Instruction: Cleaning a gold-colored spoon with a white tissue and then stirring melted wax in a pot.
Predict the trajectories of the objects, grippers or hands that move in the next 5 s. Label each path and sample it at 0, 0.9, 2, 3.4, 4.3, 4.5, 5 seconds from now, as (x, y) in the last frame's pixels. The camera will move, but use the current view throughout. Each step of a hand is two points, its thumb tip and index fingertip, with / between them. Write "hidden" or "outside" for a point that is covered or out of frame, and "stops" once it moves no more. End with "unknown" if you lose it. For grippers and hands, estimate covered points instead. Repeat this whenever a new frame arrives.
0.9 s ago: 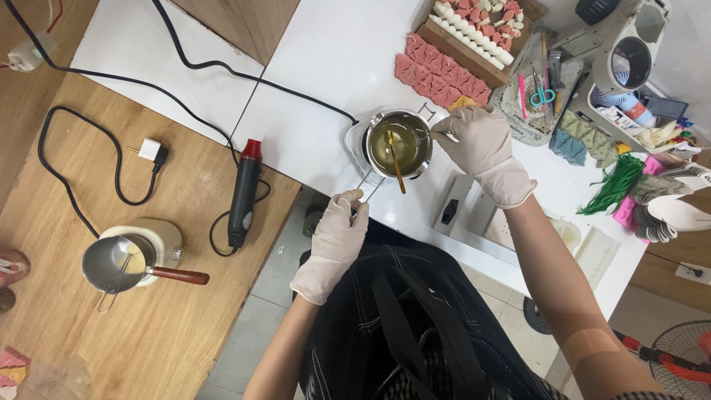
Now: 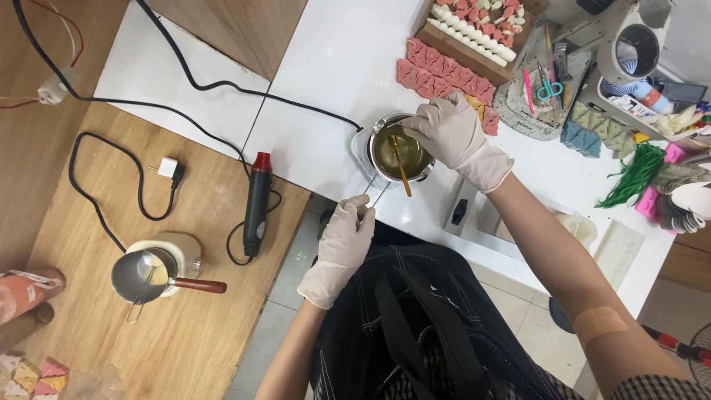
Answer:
metal tweezers: hidden (444, 152) (432, 144) (420, 135) (435, 132) (434, 145) (436, 148)
short white candle wick: hidden (417, 159) (419, 155) (414, 147) (411, 137) (411, 151) (408, 144)
right hand: (410, 131)/(410, 127) (432, 159)/(435, 153) (429, 148)/(433, 143) (421, 140)/(425, 135) (426, 137)/(430, 132) (423, 148)/(428, 144) (426, 152)/(432, 149)

